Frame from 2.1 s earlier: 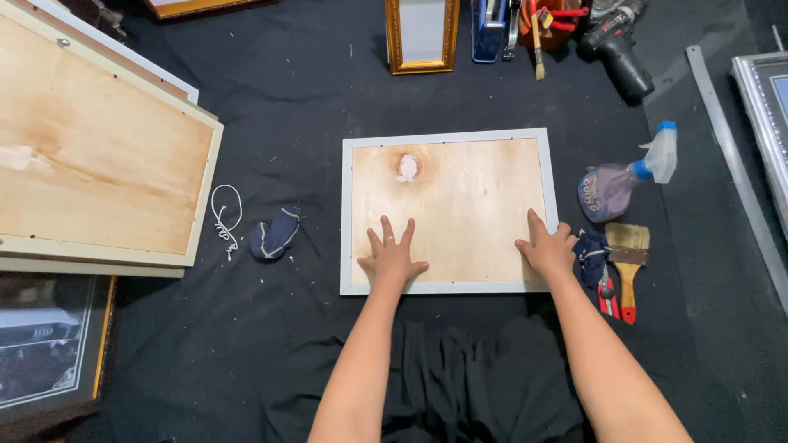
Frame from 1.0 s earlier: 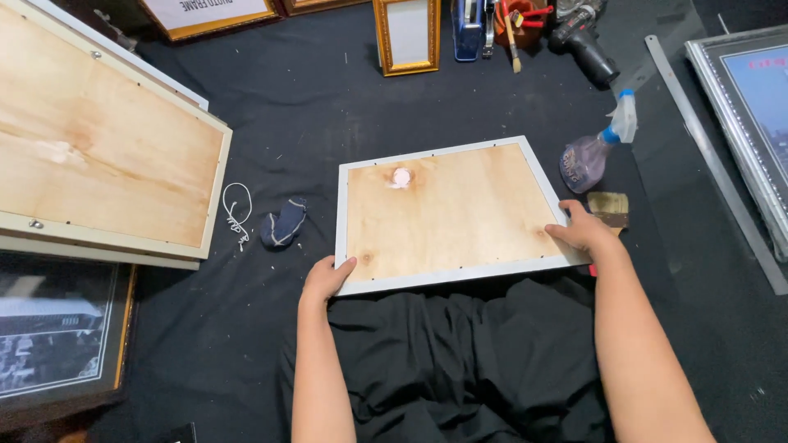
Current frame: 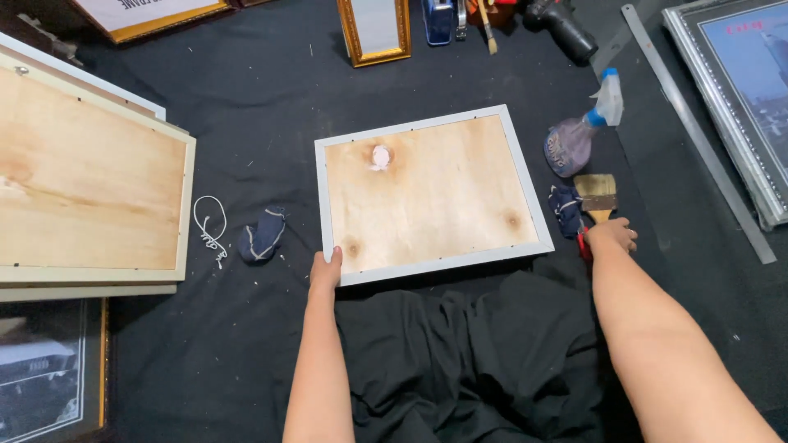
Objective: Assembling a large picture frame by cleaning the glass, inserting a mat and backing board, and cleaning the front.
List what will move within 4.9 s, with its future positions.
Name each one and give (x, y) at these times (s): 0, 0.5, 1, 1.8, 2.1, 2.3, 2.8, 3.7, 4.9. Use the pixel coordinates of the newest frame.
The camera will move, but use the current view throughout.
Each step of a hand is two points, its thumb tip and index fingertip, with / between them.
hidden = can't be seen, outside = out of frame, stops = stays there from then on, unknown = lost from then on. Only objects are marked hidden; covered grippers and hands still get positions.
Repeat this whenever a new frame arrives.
wide paintbrush with red-tipped handle: (598, 206) (597, 194) (517, 202) (335, 262) (516, 201) (499, 213) (313, 194) (303, 141) (263, 113)
left hand: (338, 246)/(327, 254) (341, 253)/(327, 260) (348, 245)/(338, 251) (300, 239)/(303, 245) (309, 238)/(308, 242) (313, 234)/(311, 240) (307, 236)/(305, 241) (354, 238)/(329, 214) (359, 237)/(331, 218)
right hand: (601, 231)/(625, 226) (616, 198)/(629, 182) (541, 203)/(551, 193) (371, 233)/(377, 237) (547, 168)/(557, 171) (512, 176)/(521, 177) (346, 180)/(355, 184) (329, 143)/(342, 145) (297, 116)/(307, 122)

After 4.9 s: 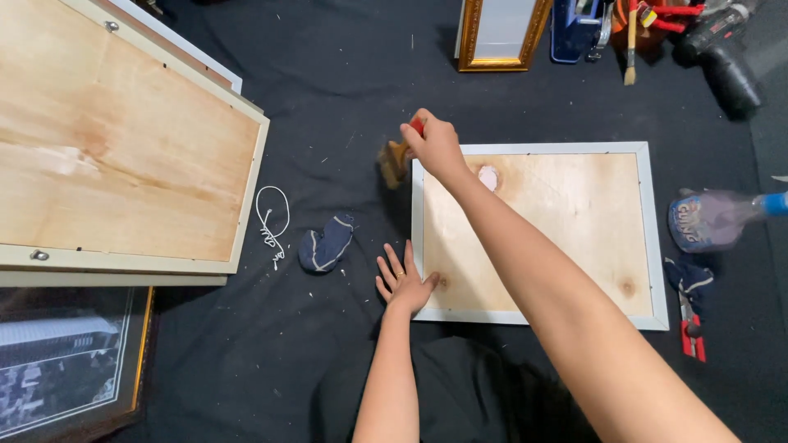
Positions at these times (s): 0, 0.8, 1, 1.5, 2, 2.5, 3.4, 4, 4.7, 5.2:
wide paintbrush with red-tipped handle: (400, 154) (563, 201) (442, 236) (642, 252) (456, 303) (580, 315) (725, 283) (657, 195) (623, 290) (549, 137)
left hand: (436, 273)/(407, 241) (432, 263)/(408, 241) (394, 247)/(386, 237) (388, 254)/(387, 249) (380, 262)/(383, 256) (382, 262)/(385, 258) (418, 268)/(396, 259) (432, 277)/(388, 251) (430, 269)/(387, 248) (426, 259)/(388, 245)
right hand: (402, 129)/(411, 136) (565, 194)/(570, 192) (438, 233)/(444, 226) (665, 230)/(671, 240) (452, 286)/(463, 283) (598, 290)/(602, 295) (745, 288)/(758, 282) (664, 175)/(666, 169) (640, 308)/(645, 299) (551, 133)/(559, 120)

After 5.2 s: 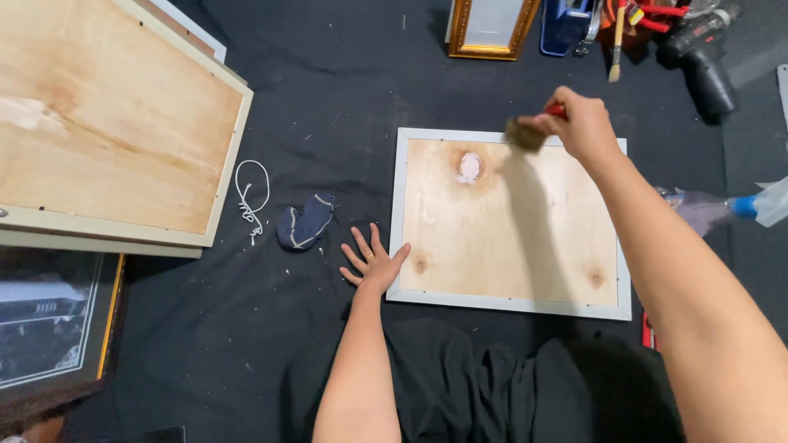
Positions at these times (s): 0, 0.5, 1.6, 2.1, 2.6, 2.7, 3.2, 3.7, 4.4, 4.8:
silver picture frame with plywood back: (511, 220) (511, 220) (511, 220) (511, 220) (511, 220) (511, 220) (511, 220) (510, 221) (535, 252) (534, 307)
wide paintbrush with red-tipped handle: (534, 126) (477, 300) (413, 265) (413, 136) (498, 292) (570, 291) (694, 300) (684, 316) stops
left hand: (407, 240)/(370, 225) (398, 236)/(372, 226) (380, 228)/(372, 221) (385, 229)/(373, 223) (374, 230)/(368, 222) (374, 231)/(368, 223) (387, 249)/(377, 247) (405, 275)/(380, 269) (400, 282)/(393, 262) (367, 331)/(374, 333)
right hand: (537, 121)/(546, 110) (480, 313)/(486, 298) (414, 251)/(421, 245) (416, 154)/(425, 140) (527, 268)/(527, 269) (593, 265)/(598, 271) (639, 309)/(663, 300) (614, 290)/(636, 291) (675, 296)/(691, 278) (740, 321)/(701, 330)

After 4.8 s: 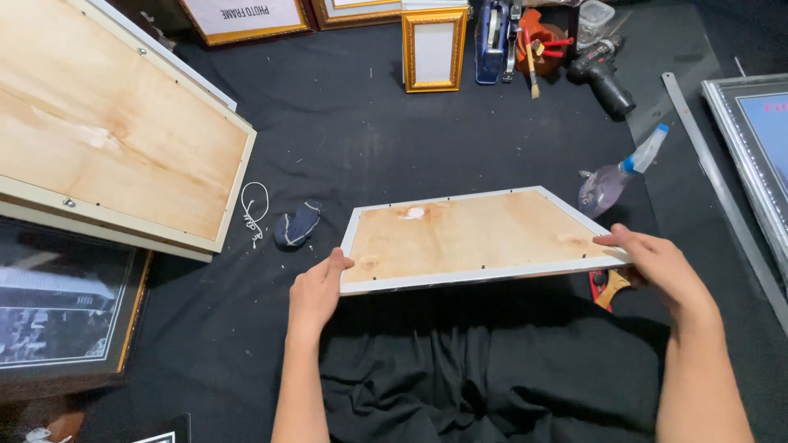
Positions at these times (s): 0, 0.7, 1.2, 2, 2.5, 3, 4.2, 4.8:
silver picture frame with plywood back: (465, 237) (480, 168) (471, 189) (454, 210) (456, 215) (455, 217) (457, 205) (455, 209)
wide paintbrush with red-tipped handle: (613, 283) (613, 283) (613, 283) (613, 283) (613, 283) (613, 283) (640, 260) (650, 263)
left hand: (337, 253)/(347, 269) (349, 183)/(337, 172) (352, 211)/(347, 200) (361, 212)/(362, 223) (364, 217)/(361, 225) (365, 222)/(360, 226) (367, 245)/(352, 239) (373, 253)/(347, 251)
right hand: (615, 228)/(600, 247) (583, 180)/(580, 154) (560, 196)/(560, 183) (540, 198)/(553, 195) (536, 201)/(550, 197) (548, 214)/(560, 209) (616, 289)/(652, 273) (609, 227)/(609, 227)

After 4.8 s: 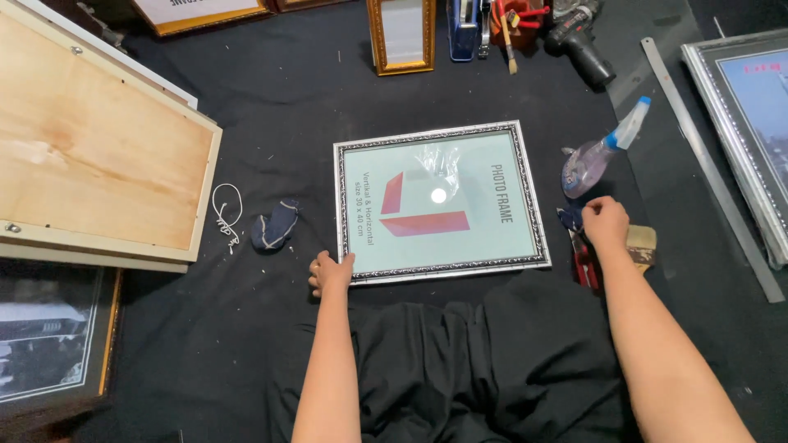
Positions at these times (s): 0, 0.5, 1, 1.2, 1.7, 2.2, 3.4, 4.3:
spray bottle with blue nozzle: (597, 156) (597, 156) (573, 156) (530, 157) (543, 182) (537, 197) (591, 164) (593, 159)
dark blue wiping cloth: (573, 219) (582, 216) (602, 210) (616, 206) stops
left hand: (352, 254)/(325, 253) (372, 286)/(328, 248) (367, 290)/(326, 249) (367, 292)/(325, 251) (367, 291)/(325, 251) (369, 292)/(327, 252) (366, 292)/(327, 250) (370, 287)/(328, 247)
right hand: (589, 207)/(590, 206) (589, 217)/(593, 211) (580, 152)/(627, 125) (527, 180)/(542, 148) (521, 195)/(537, 167) (507, 193)/(520, 166) (598, 154)/(621, 143) (627, 218)/(643, 216)

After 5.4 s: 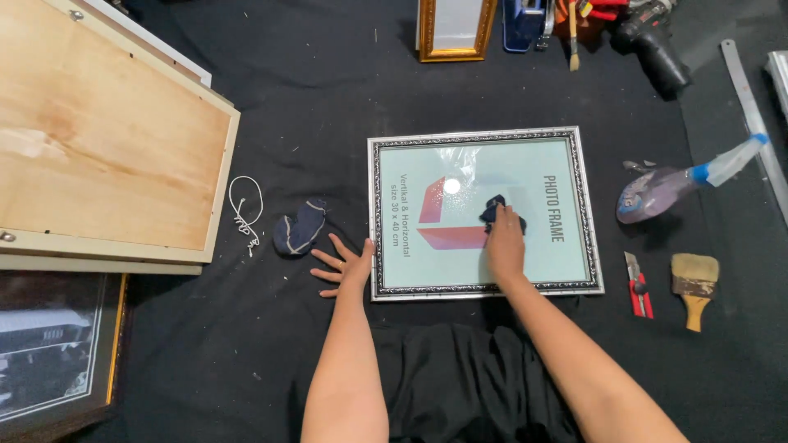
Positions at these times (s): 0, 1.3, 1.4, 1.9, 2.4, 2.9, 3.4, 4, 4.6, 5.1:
dark blue wiping cloth: (500, 214) (446, 260) (505, 251) (413, 265) (553, 263) (397, 266) (379, 206) (427, 143) (530, 146) (430, 171)
right hand: (496, 224)/(501, 205) (452, 266)/(438, 263) (518, 262)/(505, 252) (419, 275)/(409, 275) (572, 273)/(560, 267) (400, 277)/(403, 277) (390, 220)/(386, 214) (437, 159)/(427, 154) (531, 165)/(538, 159) (438, 191)/(429, 175)

